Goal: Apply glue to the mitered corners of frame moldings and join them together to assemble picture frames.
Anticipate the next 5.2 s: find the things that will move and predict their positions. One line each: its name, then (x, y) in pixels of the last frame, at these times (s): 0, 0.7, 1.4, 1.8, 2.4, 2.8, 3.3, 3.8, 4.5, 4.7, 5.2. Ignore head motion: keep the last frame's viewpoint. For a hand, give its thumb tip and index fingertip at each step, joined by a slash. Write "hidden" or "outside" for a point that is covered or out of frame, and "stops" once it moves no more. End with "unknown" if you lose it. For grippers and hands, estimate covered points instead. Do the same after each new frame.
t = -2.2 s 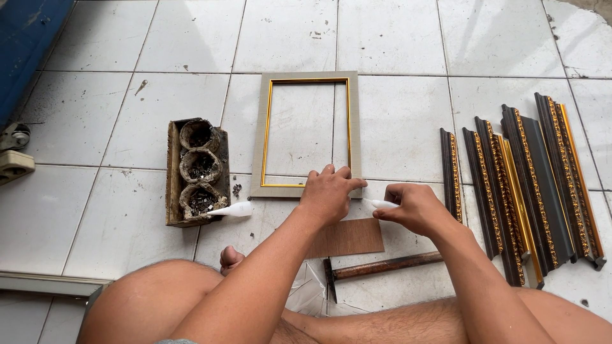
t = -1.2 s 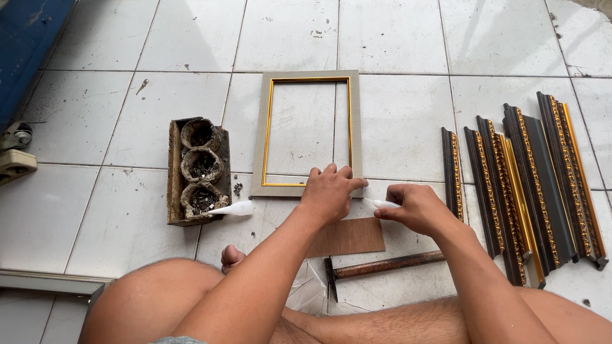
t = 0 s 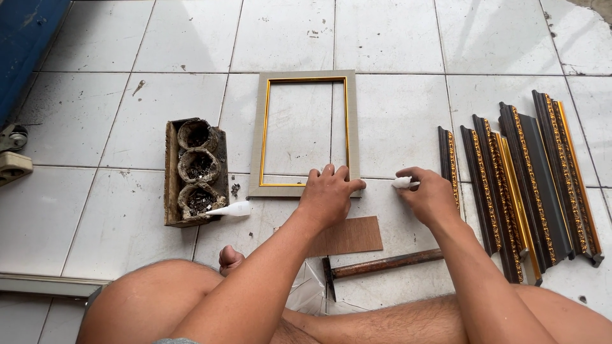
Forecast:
gray picture frame with gold trim: (305, 133) (305, 132) (303, 134) (303, 134) (302, 135) (303, 135) (303, 135) (315, 132) (334, 112) (347, 115) (349, 125)
small white glue bottle: (403, 183) (401, 182) (401, 182) (401, 182) (401, 182) (401, 182) (401, 182) (406, 178) (413, 170) (414, 171) (418, 167)
left hand: (345, 193)/(361, 185) (348, 197)/(360, 184) (353, 203)/(357, 188) (354, 205)/(357, 188) (355, 202)/(359, 189) (361, 205)/(358, 187) (369, 202)/(354, 166) (318, 188)/(338, 186) (328, 189)/(328, 168) (297, 181)/(305, 164) (311, 178)/(338, 161)
right hand: (403, 194)/(399, 177) (369, 211)/(365, 199) (379, 201)/(387, 221) (378, 201)/(386, 221) (377, 203)/(386, 225) (378, 202)/(386, 224) (389, 205)/(396, 216) (400, 183)/(401, 172) (406, 173)/(404, 167) stops

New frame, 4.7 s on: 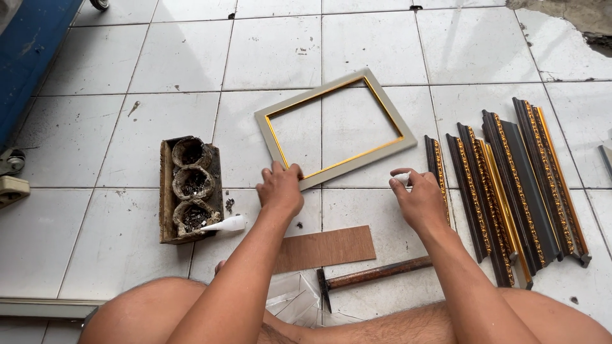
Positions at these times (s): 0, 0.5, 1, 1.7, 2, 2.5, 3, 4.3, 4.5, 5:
gray picture frame with gold trim: (335, 128) (336, 138) (310, 142) (295, 127) (294, 121) (315, 132) (304, 142) stops
small white glue bottle: (402, 180) (405, 176) (404, 177) (404, 178) (403, 178) (402, 180) (373, 199) (390, 193) stops
left hand: (289, 193)/(296, 177) (303, 190)/(328, 173) (339, 194)/(333, 179) (318, 197)/(316, 175) (291, 193)/(299, 170) (295, 198)/(304, 174) (325, 208)/(323, 192) (342, 208)/(342, 195) stops
right hand: (395, 182)/(393, 176) (397, 179)/(396, 173) (396, 179)/(395, 176) (397, 180)/(396, 175) (397, 180)/(396, 174) (398, 181)/(395, 174) (365, 199)/(360, 200) (369, 240)/(367, 202) (368, 240)/(364, 204) (368, 244)/(362, 205)

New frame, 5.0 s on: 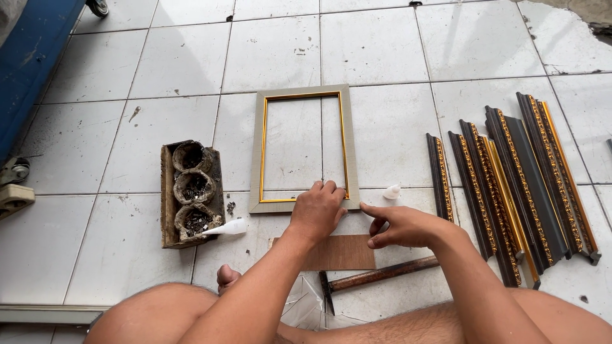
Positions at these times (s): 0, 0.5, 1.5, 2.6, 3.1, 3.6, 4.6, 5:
small white glue bottle: (391, 193) (391, 193) (391, 193) (375, 212) (373, 212) (374, 212) (374, 211) (386, 205)
left hand: (342, 208)/(340, 195) (343, 209)/(341, 194) (340, 205)/(356, 199) (334, 202)/(352, 196) stops
right hand: (369, 246)/(363, 206) (370, 246)/(363, 206) (400, 222)/(403, 214) (369, 220)/(374, 221) (366, 220)/(372, 220) (365, 219)/(371, 222) (366, 216)/(373, 228) (373, 206)/(378, 216)

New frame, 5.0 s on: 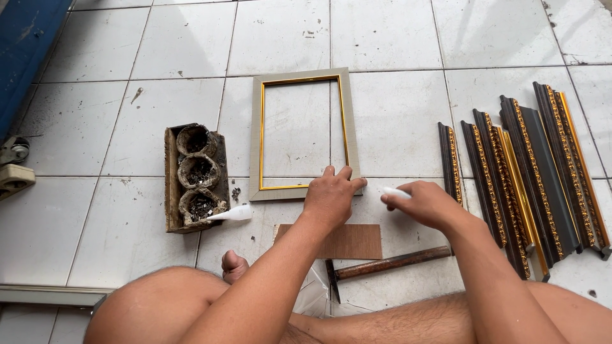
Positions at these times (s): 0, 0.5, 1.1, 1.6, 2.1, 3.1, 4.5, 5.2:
small white glue bottle: (397, 194) (385, 187) (371, 192) (368, 192) (396, 177) (387, 188) (387, 188) (376, 196)
left hand: (343, 191)/(361, 184) (343, 191)/(361, 185) (343, 192)/(359, 185) (343, 193)/(360, 184) (345, 193)/(360, 186) (352, 203)/(357, 202) (368, 269)/(347, 267) (309, 210)/(315, 187)
right hand: (383, 195)/(388, 206) (377, 196)/(383, 182) (370, 199)/(369, 186) (369, 199)/(368, 186) (392, 182)/(394, 172) (403, 210)/(409, 193) (392, 249)/(402, 254) (384, 215)/(390, 208)

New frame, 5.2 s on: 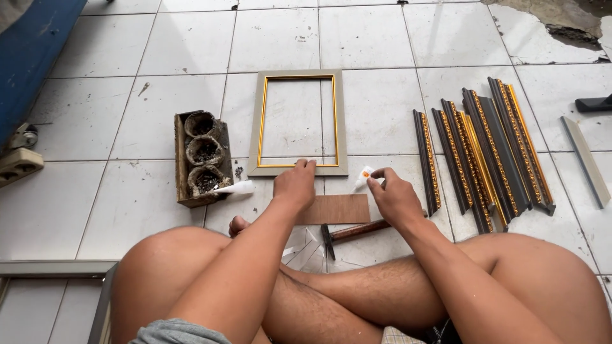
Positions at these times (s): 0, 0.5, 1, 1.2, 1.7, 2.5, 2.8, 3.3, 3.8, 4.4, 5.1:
gray picture frame with gold trim: (299, 121) (301, 126) (300, 126) (300, 125) (304, 132) (327, 143) (322, 145) (413, 73) (445, 69) (349, 181) (421, 182)
small white glue bottle: (364, 176) (368, 187) (370, 183) (378, 178) (394, 180) (392, 183) (392, 183) hidden hidden hidden (381, 179)
left hand: (306, 187)/(311, 167) (302, 183)/(312, 169) (302, 180)/(310, 168) (304, 179)/(312, 162) (311, 186)/(312, 173) (339, 186)/(326, 169) (328, 185)/(308, 191) (353, 177)/(345, 155) (338, 186)/(322, 117) (332, 184)/(333, 166) (316, 188)/(330, 177)
right hand: (372, 183)/(376, 180) (370, 188)/(361, 179) (376, 185)/(374, 174) (381, 182)/(384, 176) (387, 188)/(396, 179) (363, 186)/(359, 192) (351, 189)/(347, 192) (366, 184)/(364, 167) (351, 174)/(354, 160) (395, 174)/(403, 164) (373, 187)/(369, 184)

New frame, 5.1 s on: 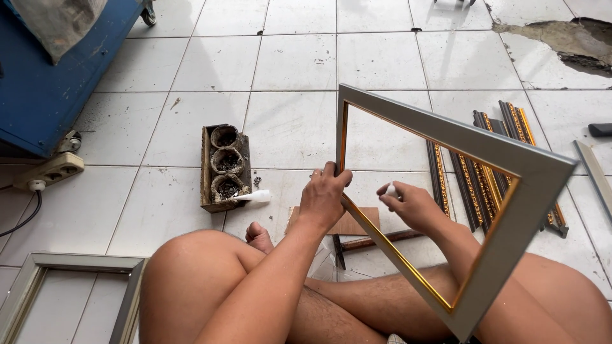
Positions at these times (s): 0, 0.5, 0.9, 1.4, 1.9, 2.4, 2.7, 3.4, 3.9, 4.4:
gray picture frame with gold trim: (430, 196) (429, 242) (405, 241) (412, 240) (411, 240) (407, 238) (407, 236) (405, 234) (413, 209) (406, 156)
small white glue bottle: (391, 191) (378, 199) (380, 196) (382, 193) (380, 194) (380, 193) (380, 192) (380, 194) (395, 179) (396, 190)
left hand: (328, 197)/(343, 187) (341, 193)/(358, 182) (346, 194)/(363, 180) (345, 191)/(364, 177) (346, 193)/(364, 176) (346, 193)/(365, 177) (347, 193)/(365, 176) (346, 192)/(364, 177) (340, 192)/(352, 170) (337, 198)/(342, 166)
right hand: (383, 198)/(380, 195) (371, 206)/(371, 203) (369, 202)/(370, 201) (370, 196)/(373, 201) (368, 197)/(372, 202) (366, 197)/(371, 205) (364, 194)/(370, 204) (364, 196)/(378, 214) (388, 182)/(396, 178) (421, 190)/(415, 164)

